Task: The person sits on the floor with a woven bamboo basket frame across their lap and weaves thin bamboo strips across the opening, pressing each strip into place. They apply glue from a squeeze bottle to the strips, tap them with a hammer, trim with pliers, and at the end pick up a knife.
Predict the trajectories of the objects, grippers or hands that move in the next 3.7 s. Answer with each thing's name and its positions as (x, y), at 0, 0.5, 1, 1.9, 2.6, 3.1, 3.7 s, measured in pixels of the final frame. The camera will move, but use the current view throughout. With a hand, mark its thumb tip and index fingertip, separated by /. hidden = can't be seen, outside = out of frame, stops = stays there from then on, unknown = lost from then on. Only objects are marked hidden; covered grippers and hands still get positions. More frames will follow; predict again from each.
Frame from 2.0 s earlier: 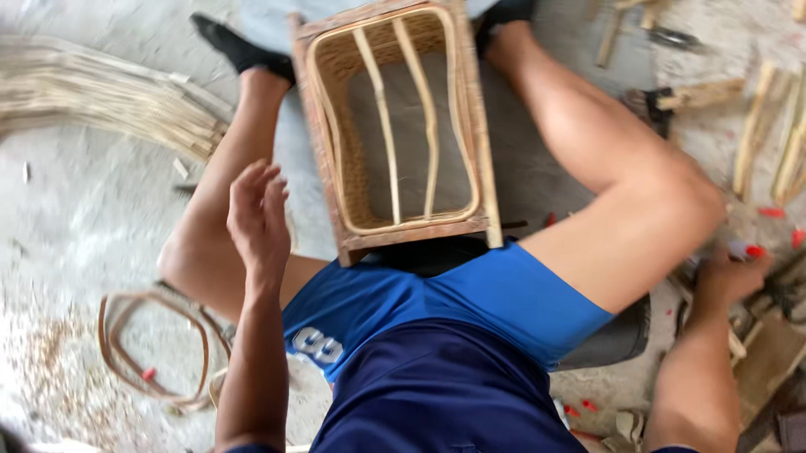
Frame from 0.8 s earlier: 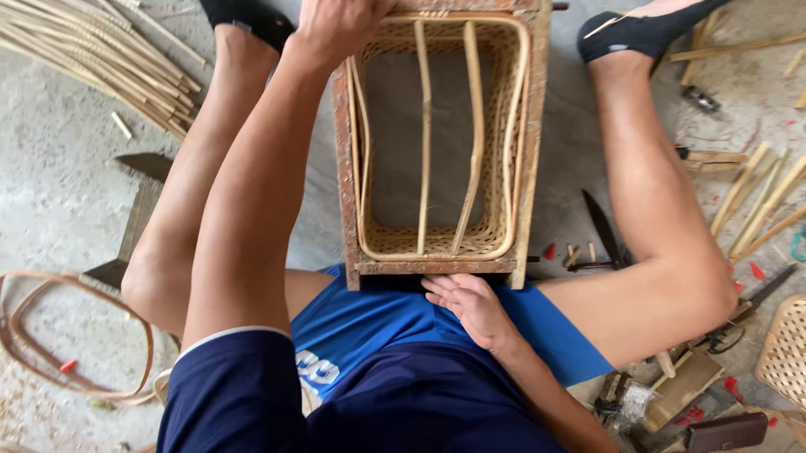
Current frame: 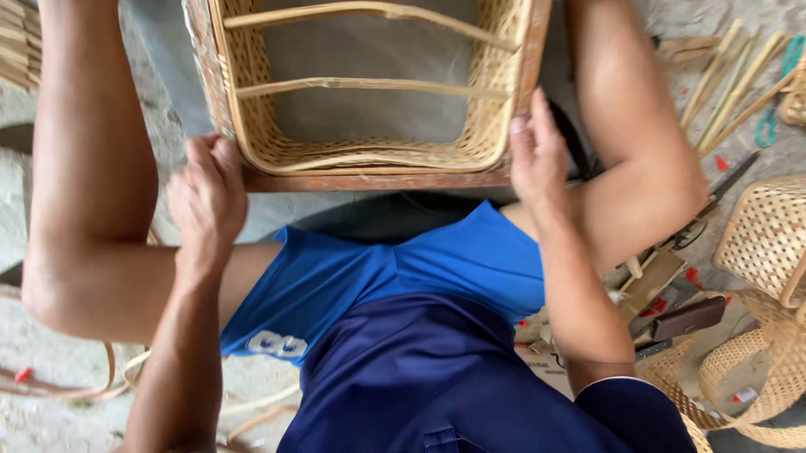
woven bamboo basket in wooden frame: (371, 69) (375, 105) (370, 123) (348, 115) (316, 90) (310, 102) (334, 127)
thin bamboo strip: hidden hidden hidden hidden (720, 131) (722, 111) (778, 106)
left hand: (222, 142)/(214, 143) (368, 226)/(367, 161) (362, 233)/(366, 212) (358, 219)/(350, 197) (306, 220)/(295, 201) (330, 232)/(332, 199) (350, 245)/(353, 213)
right hand: (515, 123)/(535, 90) (416, 229)/(400, 160) (419, 242)/(398, 201) (393, 217)/(384, 197) (688, 142)/(693, 137) (703, 140)/(692, 133) (746, 105)/(745, 101)

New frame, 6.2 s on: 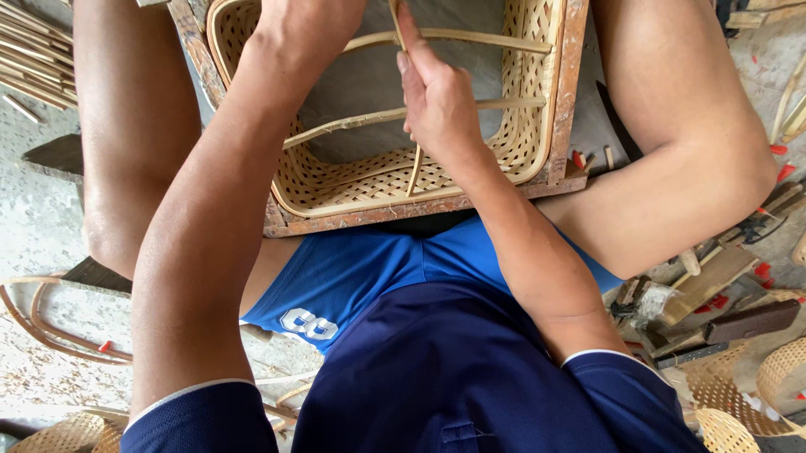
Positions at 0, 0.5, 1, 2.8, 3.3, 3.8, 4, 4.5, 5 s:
thin bamboo strip: (413, 94) (412, 90) (410, 94) (329, 105) (365, 112) (411, 59) (406, 21) stops
dark metal pliers: hidden hidden hidden hidden (662, 222) outside (630, 123) outside outside
right hand: (400, 59)/(401, 2) (393, 50)/outside (387, 53)/outside (743, 212)/(739, 208) (633, 231)/(654, 225) (787, 251)/(768, 220) (636, 156)/(600, 125) (609, 48)/(592, 41) (616, 16)/(593, 6)

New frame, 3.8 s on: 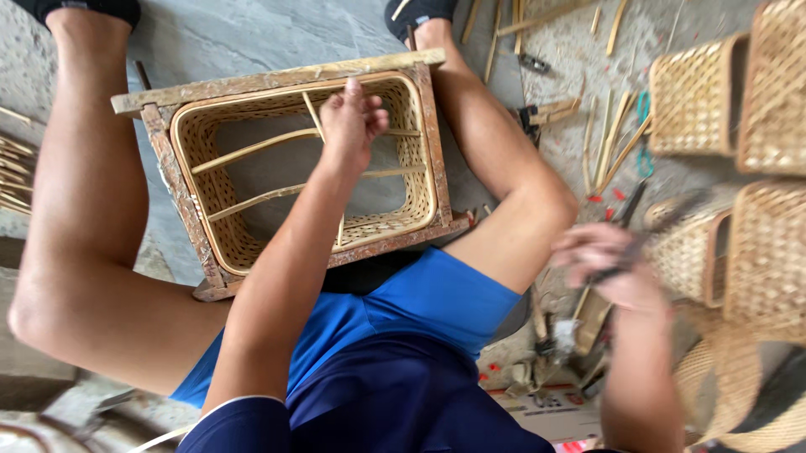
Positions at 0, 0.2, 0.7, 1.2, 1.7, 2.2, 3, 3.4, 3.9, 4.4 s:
thin bamboo strip: (330, 157) (325, 132) stops
dark metal pliers: (636, 245) (475, 188) (450, 121) (439, 101) (432, 100) (433, 106) (437, 110) (428, 113) (437, 130) (524, 276)
left hand: (352, 76)/(363, 93) (409, 124)/(426, 137) (435, 91)/(446, 100) (412, 54)/(422, 67) (410, 51)/(418, 74) (410, 52)/(413, 71) (398, 51)/(397, 73) (390, 56)/(390, 80) (384, 69)/(395, 82) (306, 114)/(303, 98)
right hand: (591, 257)/(575, 241) (485, 207)/(460, 192) (449, 146)/(441, 144) (449, 131)/(438, 127) (432, 135)/(416, 127) (437, 134)/(420, 126) (439, 127)/(428, 131) (436, 141)/(420, 138) (440, 164)/(419, 146) (515, 277)/(533, 273)

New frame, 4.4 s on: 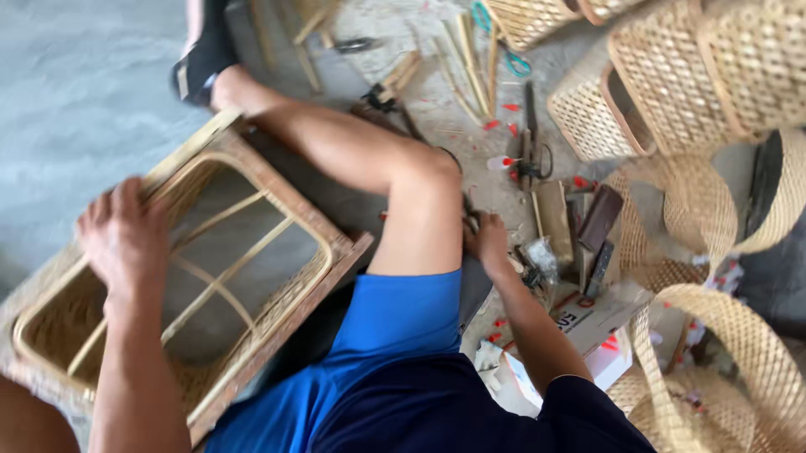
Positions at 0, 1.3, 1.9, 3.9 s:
woven bamboo basket in wooden frame: (183, 277) (180, 274) (182, 279) (202, 244)
thin bamboo strip with a kink: hidden (249, 210) (223, 194) (235, 204)
left hand: (156, 211)/(139, 199) (295, 257)/(286, 263) (306, 268)/(297, 268) (234, 348)/(210, 335)
right hand: (464, 222)/(477, 208) (212, 178)/(205, 159) (226, 195)/(205, 166) (358, 74)/(359, 72)

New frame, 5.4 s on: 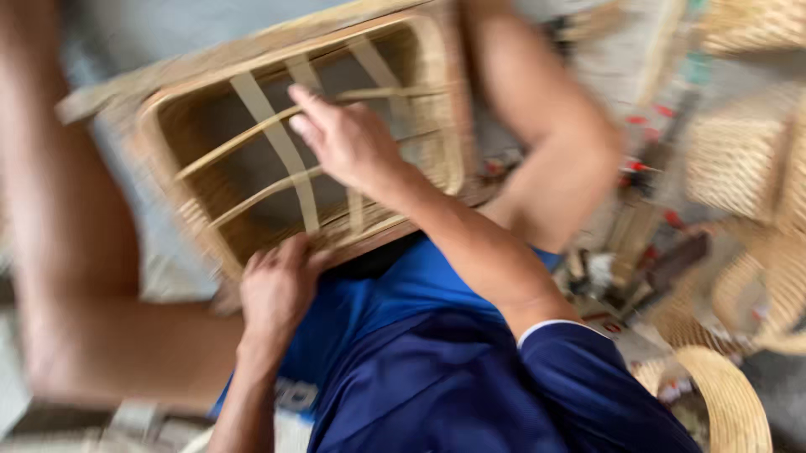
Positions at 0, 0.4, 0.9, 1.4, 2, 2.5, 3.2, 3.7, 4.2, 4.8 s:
woven bamboo basket in wooden frame: (302, 138) (275, 175) (282, 176) (314, 132) (337, 122) (343, 129) (271, 152) (251, 160) (287, 151) (329, 124)
thin bamboo strip: (282, 145) (249, 163) (254, 165) (276, 157) stops
thin bamboo strip: hidden (656, 29) (634, 58) (534, 90) (271, 151) (262, 148) (220, 185) (241, 174) stops
heavy brown tapping bar: hidden (514, 63) (514, 63) hidden hidden hidden hidden hidden (732, 180) (441, 274)
left hand: (325, 254)/(308, 244) (277, 240)/(270, 255) (285, 248)/(271, 242) (270, 238)/(264, 227) (307, 239)/(299, 241) (305, 238)/(302, 246) (245, 269)/(248, 280) (140, 275)/(113, 264) (207, 243)/(185, 208) (242, 214)/(183, 151)
right hand: (303, 114)/(300, 84) (647, 45)/(640, 55) (646, 85)/(650, 85) outside/(561, 15) (255, 108)/(245, 68) (250, 124)/(239, 83) (642, 135)/(639, 117) (531, 124)/(536, 117) (740, 166)/(733, 152) (380, 268)/(380, 232)

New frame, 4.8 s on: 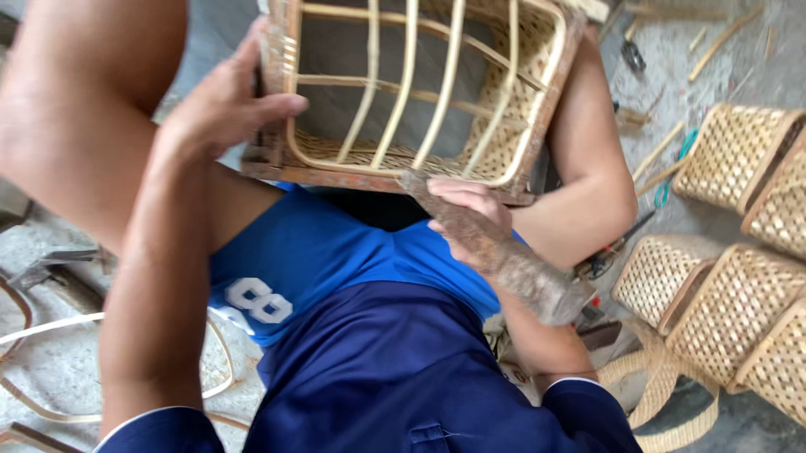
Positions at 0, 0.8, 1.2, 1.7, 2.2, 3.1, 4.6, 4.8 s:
woven bamboo basket in wooden frame: (416, 82) (424, 46) (413, 53) (415, 65) (412, 76) (385, 89) (375, 113) (375, 113)
heavy brown tapping bar: (497, 249) (438, 214) outside outside outside (561, 6) hidden hidden
left hand: (306, 108)/(286, 14) (316, 87)/outside (308, 74)/(273, 7) (301, 91)/(271, 21) (293, 94)/(268, 28) (272, 104)/(261, 49) (155, 125)/(154, 109) (175, 114)/(184, 104)
right hand: (427, 223)/(452, 191) (354, 223)/(343, 175) outside outside outside (571, 4)/outside (558, 242)/(556, 254) (560, 229)/(561, 240)

